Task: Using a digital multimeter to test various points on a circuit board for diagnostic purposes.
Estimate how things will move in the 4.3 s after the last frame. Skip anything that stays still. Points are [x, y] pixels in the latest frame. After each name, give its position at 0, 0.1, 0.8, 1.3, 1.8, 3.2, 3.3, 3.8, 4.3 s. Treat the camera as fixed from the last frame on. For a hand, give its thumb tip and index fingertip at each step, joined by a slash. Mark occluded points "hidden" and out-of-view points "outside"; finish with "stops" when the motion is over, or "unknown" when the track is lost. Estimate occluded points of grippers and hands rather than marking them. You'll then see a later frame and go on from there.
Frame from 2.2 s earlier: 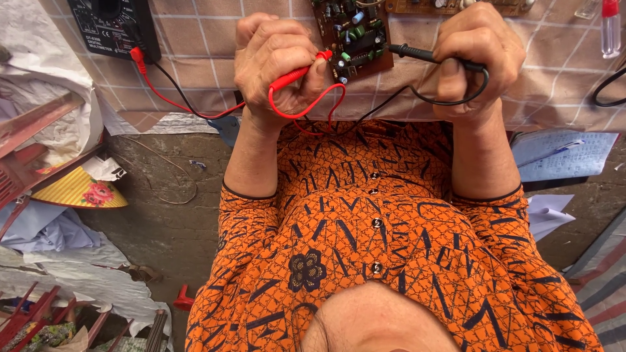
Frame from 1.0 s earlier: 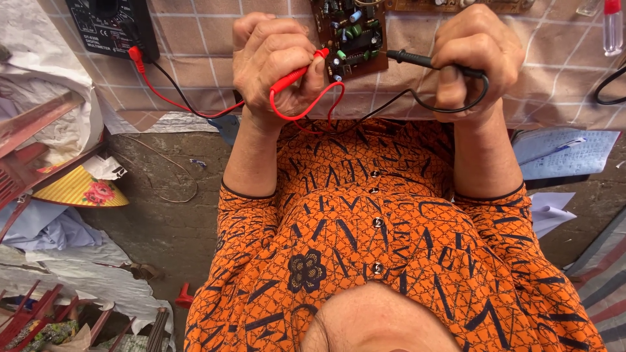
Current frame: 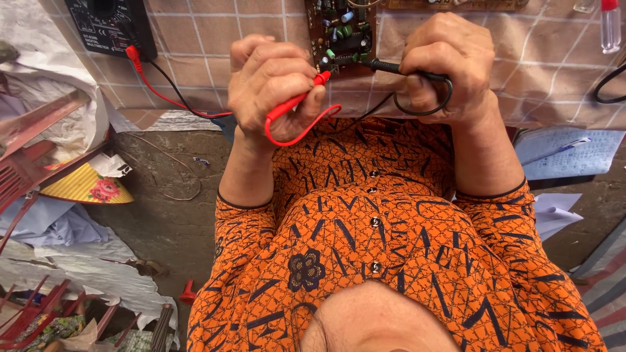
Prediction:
red multimeter probe: [296, 99] [301, 100] [315, 63] [321, 66] [305, 108] [314, 100] [312, 98] [311, 94] [287, 84]
black multimeter probe: [405, 70] [405, 65] [404, 45] [403, 33] [396, 81] [431, 69] [437, 72] [428, 86] [413, 77]
narrow brown circuit board: [340, 27] [344, 4] stops
left hand: [320, 84]/[310, 87] [324, 84]/[314, 87] [334, 56]/[328, 55] [334, 62]/[328, 63] [325, 108]/[315, 101] [331, 97]/[323, 86] [328, 92]/[322, 83] [328, 85]/[322, 81] [301, 75]/[298, 74]

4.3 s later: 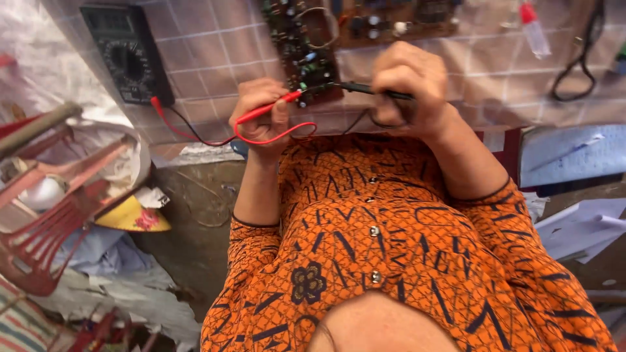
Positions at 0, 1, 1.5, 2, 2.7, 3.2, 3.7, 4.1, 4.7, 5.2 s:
red multimeter probe: [267, 108] [267, 96] [269, 95] [265, 96] [263, 91] stops
black multimeter probe: [374, 90] [368, 69] [372, 69] [371, 70] [369, 67] [369, 65] [367, 61] [368, 63] stops
left hand: [277, 99]/[278, 98] [277, 88]/[279, 88] [278, 86]/[279, 86] [275, 87]/[276, 89] [271, 83]/[272, 85] stops
right hand: [380, 90]/[376, 87] [372, 68]/[376, 70] [378, 62]/[379, 69] [376, 66]/[379, 71] [372, 64]/[377, 70] [373, 62]/[377, 64] [373, 60]/[377, 62] [373, 60]/[377, 62] [366, 63]/[374, 66] [367, 61]/[372, 67]

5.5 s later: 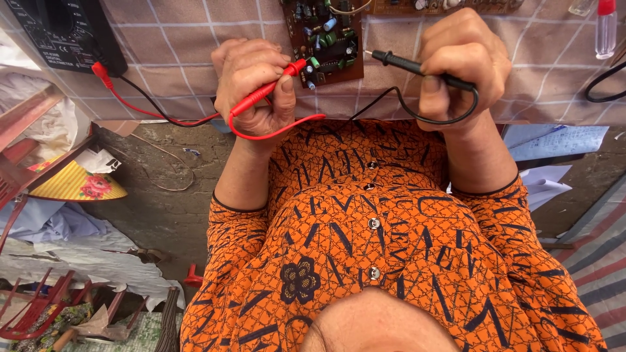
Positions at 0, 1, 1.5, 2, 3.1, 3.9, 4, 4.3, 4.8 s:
black multimeter probe: [419, 68] [407, 63] [408, 63] [408, 64] [404, 64] [410, 72] stops
right hand: [425, 67]/[423, 68] [416, 69]/[415, 65] [417, 64]/[417, 61] [416, 67]/[416, 63] [413, 72]/[410, 66] [417, 76]/[417, 72] stops

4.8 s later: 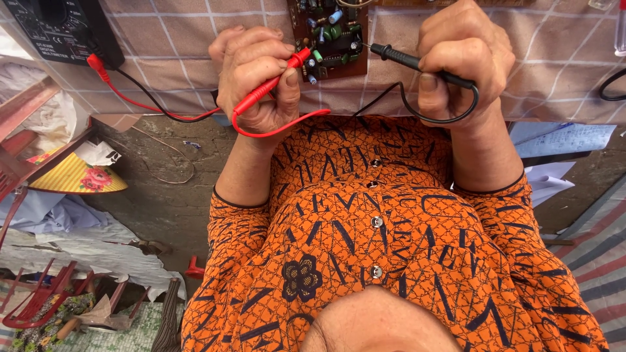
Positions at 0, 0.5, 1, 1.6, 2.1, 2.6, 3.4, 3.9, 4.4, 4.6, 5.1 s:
black multimeter probe: [419, 64] [423, 60] [418, 62] [415, 62] [416, 64] [413, 56] [414, 54] [414, 51] [414, 54] [411, 60] [412, 60]

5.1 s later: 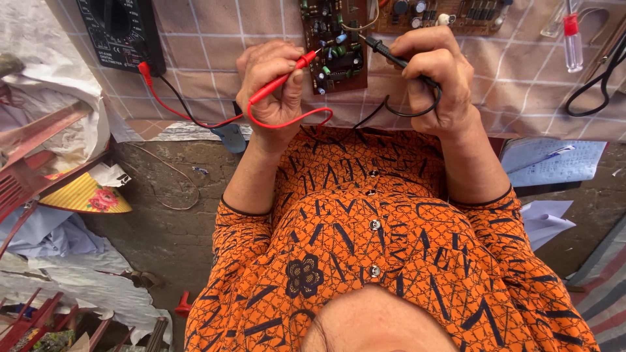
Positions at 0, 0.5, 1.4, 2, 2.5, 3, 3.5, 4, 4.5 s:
red multimeter probe: [283, 77] [270, 70] [277, 75] [278, 79] [275, 80] [277, 81] [283, 81] stops
black multimeter probe: [400, 62] [396, 61] [395, 60] [397, 61] [389, 50] [404, 66] [397, 69] [399, 66] [402, 64]
left hand: [296, 71]/[294, 69] [284, 61]/[281, 60] [289, 66]/[288, 64] [291, 67]/[289, 69] [290, 68]/[288, 67] [289, 68]/[287, 67] [295, 68]/[292, 67] stops
right hand: [417, 68]/[410, 73] [417, 73]/[408, 75] [417, 70]/[410, 75] [427, 91]/[415, 80] [411, 72]/[400, 68] [429, 83]/[419, 81] [418, 81]/[409, 84] stops

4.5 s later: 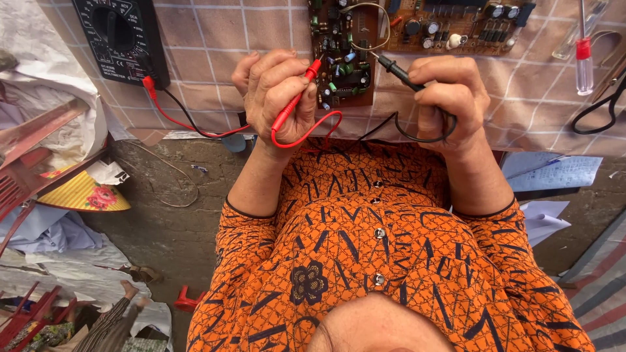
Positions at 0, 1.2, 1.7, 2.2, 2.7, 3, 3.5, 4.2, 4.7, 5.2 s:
red multimeter probe: [296, 96] [296, 98] [302, 99] [300, 101] [301, 100] [298, 105] [298, 108] [299, 108] [307, 103] [297, 79]
black multimeter probe: [411, 82] [405, 87] [407, 88] [410, 94] [405, 93] [413, 94] [410, 99] [411, 99] [411, 91] [404, 86]
left hand: [309, 86]/[306, 83] [310, 85]/[307, 85] [317, 88]/[314, 88] [315, 90]/[312, 89] [319, 87]/[314, 90] [313, 93]/[310, 96] [310, 95]/[306, 97] [311, 97]/[306, 99] [323, 97]/[316, 92] [313, 74]/[312, 67]
right hand: [424, 104]/[416, 94] [424, 105]/[413, 100] [426, 106]/[416, 102] [432, 125]/[418, 108] [424, 104]/[414, 103] [434, 123]/[420, 103] [430, 122]/[419, 108] [430, 123]/[417, 108] [432, 102]/[424, 100] [415, 91]/[402, 90]

